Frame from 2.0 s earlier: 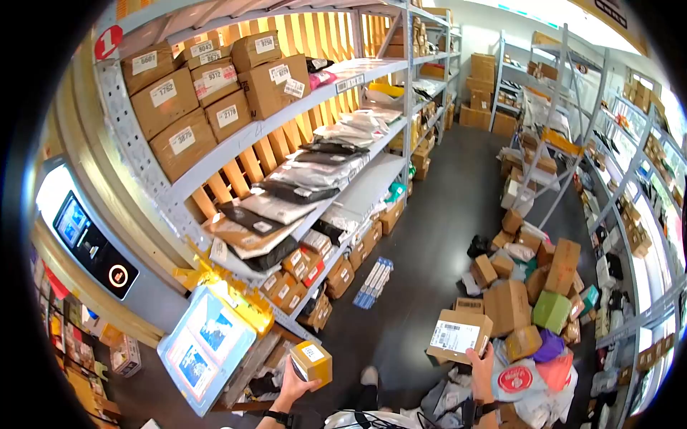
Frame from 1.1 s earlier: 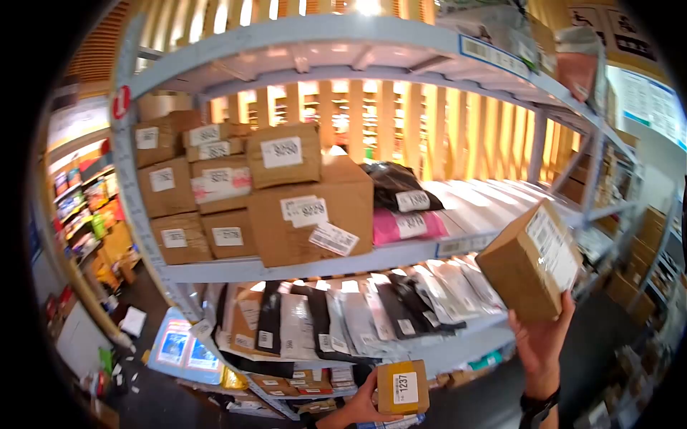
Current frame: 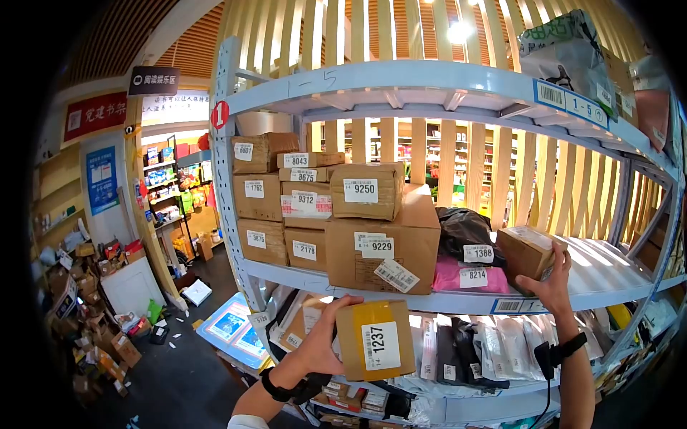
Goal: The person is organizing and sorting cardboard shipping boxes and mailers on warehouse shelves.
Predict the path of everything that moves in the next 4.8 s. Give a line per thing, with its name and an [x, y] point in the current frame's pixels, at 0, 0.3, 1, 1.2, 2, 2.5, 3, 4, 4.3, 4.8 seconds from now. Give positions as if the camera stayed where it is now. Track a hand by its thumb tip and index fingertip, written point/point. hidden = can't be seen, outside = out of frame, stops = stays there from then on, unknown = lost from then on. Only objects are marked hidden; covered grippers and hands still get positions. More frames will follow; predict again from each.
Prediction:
green-edged cardboard box labeled 3099: [526, 255] [531, 255] [435, 135] [397, 140] [420, 133] [366, 135] [355, 128] [370, 131] [390, 135] [464, 151]
small yellow-taped box labeled 1237: [375, 339] [361, 330] [325, 332] [310, 333] [291, 253] [279, 232] [405, 311] [557, 257] stops
left hand: [361, 368]/[355, 298] [354, 358]/[348, 288] [308, 357]/[298, 287] [290, 349]/[284, 285] [291, 300]/[270, 225] [278, 276]/[247, 204] [370, 330]/[394, 238] [359, 154]/[346, 142] [372, 158]/[362, 138] [404, 184]/[353, 143]
right hand: [521, 278]/[559, 238] [532, 276]/[553, 234] [435, 131]/[484, 123] [394, 131]/[453, 116] [399, 129]/[464, 102] [384, 130]/[415, 103] [428, 359]/[430, 274] [409, 135]/[434, 115] [433, 96]/[421, 112] [505, 120]/[489, 123]

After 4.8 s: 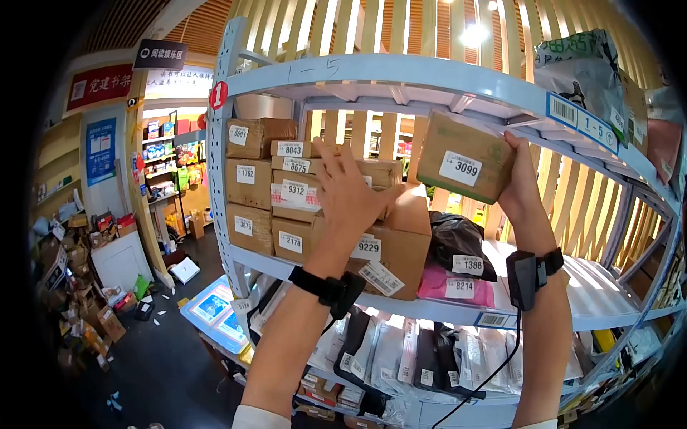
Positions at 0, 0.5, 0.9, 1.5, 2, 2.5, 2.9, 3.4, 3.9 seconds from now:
green-edged cardboard box labeled 3099: [465, 159] [449, 200] [389, 193] [360, 188] stops
small yellow-taped box labeled 1237: [548, 277] [548, 277] [548, 277] [548, 277] [548, 277] [545, 275] [529, 272] [516, 260] [500, 271]
taped cardboard box labeled 9250: [365, 182] [371, 131] [336, 112] [359, 126] stops
left hand: [398, 186]/[350, 138] [379, 123]/[347, 93] [345, 100]/[311, 75] [386, 122]/[347, 94] [374, 120]/[345, 89] [386, 172]/[367, 128] [436, 264]/[449, 237] [401, 313]/[416, 294] [328, 322]/[332, 309]
right hand: [512, 131]/[495, 131] [488, 164]/[469, 163] [409, 179]/[427, 163] [369, 192]/[403, 158] [452, 175]/[455, 150] [538, 285]/[565, 264] [513, 294]/[541, 265] [514, 273]/[540, 247] [509, 292]/[538, 265]

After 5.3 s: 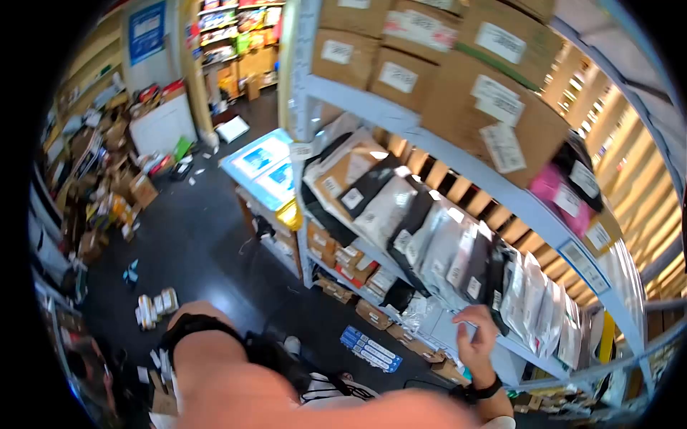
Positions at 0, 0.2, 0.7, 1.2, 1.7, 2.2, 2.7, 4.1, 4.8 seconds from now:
white parcel with orange tape labeled 3788: hidden [145, 313] [145, 313] [145, 313] [145, 313] [145, 313] [144, 316] [109, 290] [131, 359]
brown box with white and pink tape labeled 4566: hidden [169, 301] [169, 301] [169, 301] [169, 301] [169, 301] [169, 300] [158, 283] [194, 274]
left hand: outside [183, 366]/[156, 343] [161, 320]/[161, 323] [142, 301]/[144, 304] [135, 302]/[138, 304] [155, 304]/[163, 310] [166, 304]/[177, 307] [154, 280]/[178, 284] [190, 275]/[222, 267]
right hand: [461, 321]/[459, 316] [362, 312]/[361, 309] [190, 243]/[195, 248] [141, 204]/[144, 205] [106, 246]/[109, 249] [135, 294]/[131, 299] [145, 301]/[138, 310] [109, 269]/[105, 294] [133, 321]/[128, 353]

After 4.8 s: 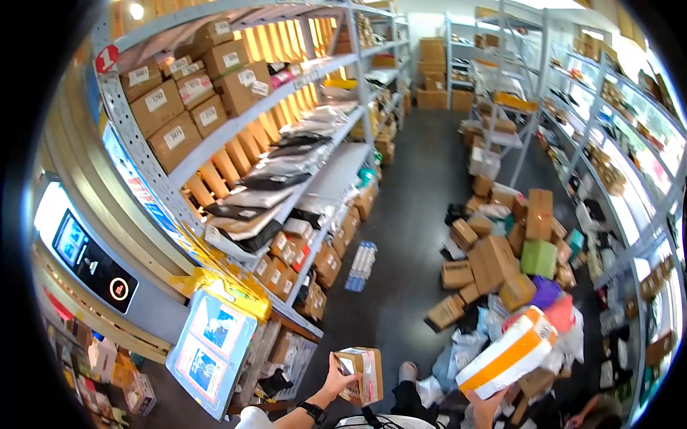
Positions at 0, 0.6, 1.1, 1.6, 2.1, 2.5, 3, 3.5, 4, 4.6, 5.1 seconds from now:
white parcel with orange tape labeled 3788: [507, 353] [396, 104] [335, 64] [309, 71] [299, 71] stops
brown box with white and pink tape labeled 4566: [359, 375] [360, 234] [355, 172] [356, 171] [352, 165] [349, 123] [344, 52] [330, 59] [328, 56] [319, 60] [332, 55]
left hand: [362, 375]/[334, 352] [363, 247]/[337, 231] [359, 179]/[336, 177] [361, 171]/[344, 176] [358, 162]/[335, 173] [352, 116]/[323, 130] [352, 56]/[324, 46] [334, 46]/[323, 50] [305, 57]/[299, 53] [316, 54]/[311, 49] [332, 52]/[330, 49]
right hand: [468, 389]/[507, 369] [417, 107]/[420, 78] [353, 51]/[340, 41] [316, 54]/[310, 50] [317, 67]/[300, 60] [327, 67]/[318, 52] [353, 74]/[348, 51] [334, 61]/[319, 51] [335, 61]/[327, 54] stops

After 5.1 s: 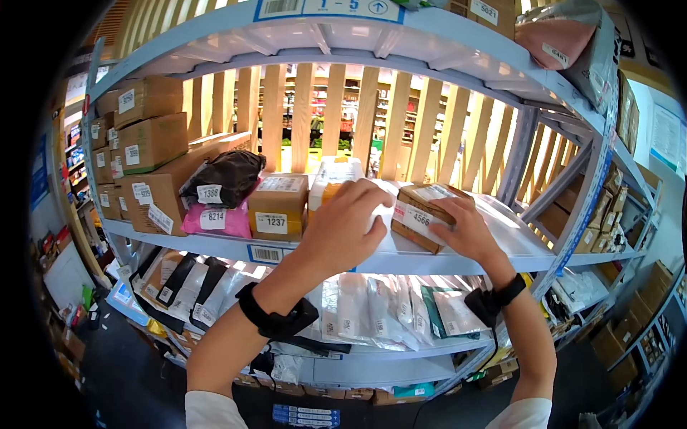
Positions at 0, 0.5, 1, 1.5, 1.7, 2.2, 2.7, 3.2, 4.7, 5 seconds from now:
brown box with white and pink tape labeled 4566: [432, 217] [418, 217] [390, 213] [391, 213] [392, 215] [379, 211] [336, 230] stops
left hand: [383, 219]/[389, 204] [269, 180]/[268, 161] [283, 204]/[272, 187] [295, 201]/[275, 181] [293, 202]/[277, 181] [251, 229]/[252, 205] [142, 403]/[145, 406] unknown
right hand: [433, 222]/[434, 198] [429, 230]/[430, 199] [401, 230]/[405, 199] [400, 230]/[406, 201] [399, 229]/[405, 200] [396, 233]/[404, 196] [289, 366]/[290, 364] [101, 337]/[104, 340] unknown

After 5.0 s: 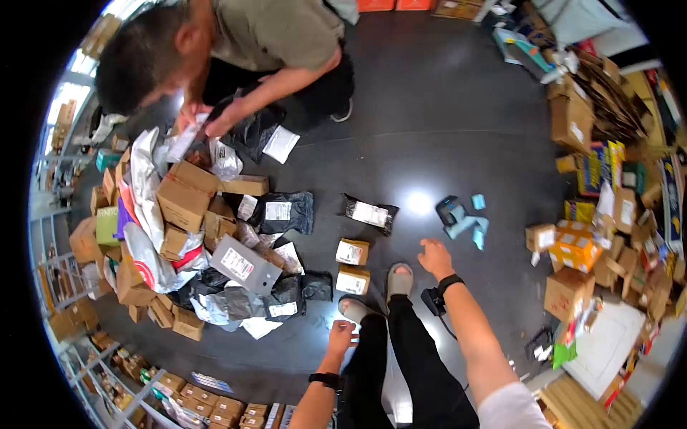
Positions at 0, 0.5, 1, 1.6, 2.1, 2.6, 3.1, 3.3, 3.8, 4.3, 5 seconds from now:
small yellow-taped box labeled 1448: [353, 280] [352, 280] [336, 283] outside hidden hidden hidden hidden hidden hidden hidden
black plastic mailer labeled 2688: [369, 214] [367, 212] [371, 236] outside hidden hidden hidden hidden hidden hidden hidden
left hand: [357, 322]/[348, 320] [359, 275]/[342, 290] [349, 286]/[328, 289] outside unknown
right hand: [422, 254]/[423, 240] [376, 227]/[376, 204] [384, 254]/[386, 235] outside unknown

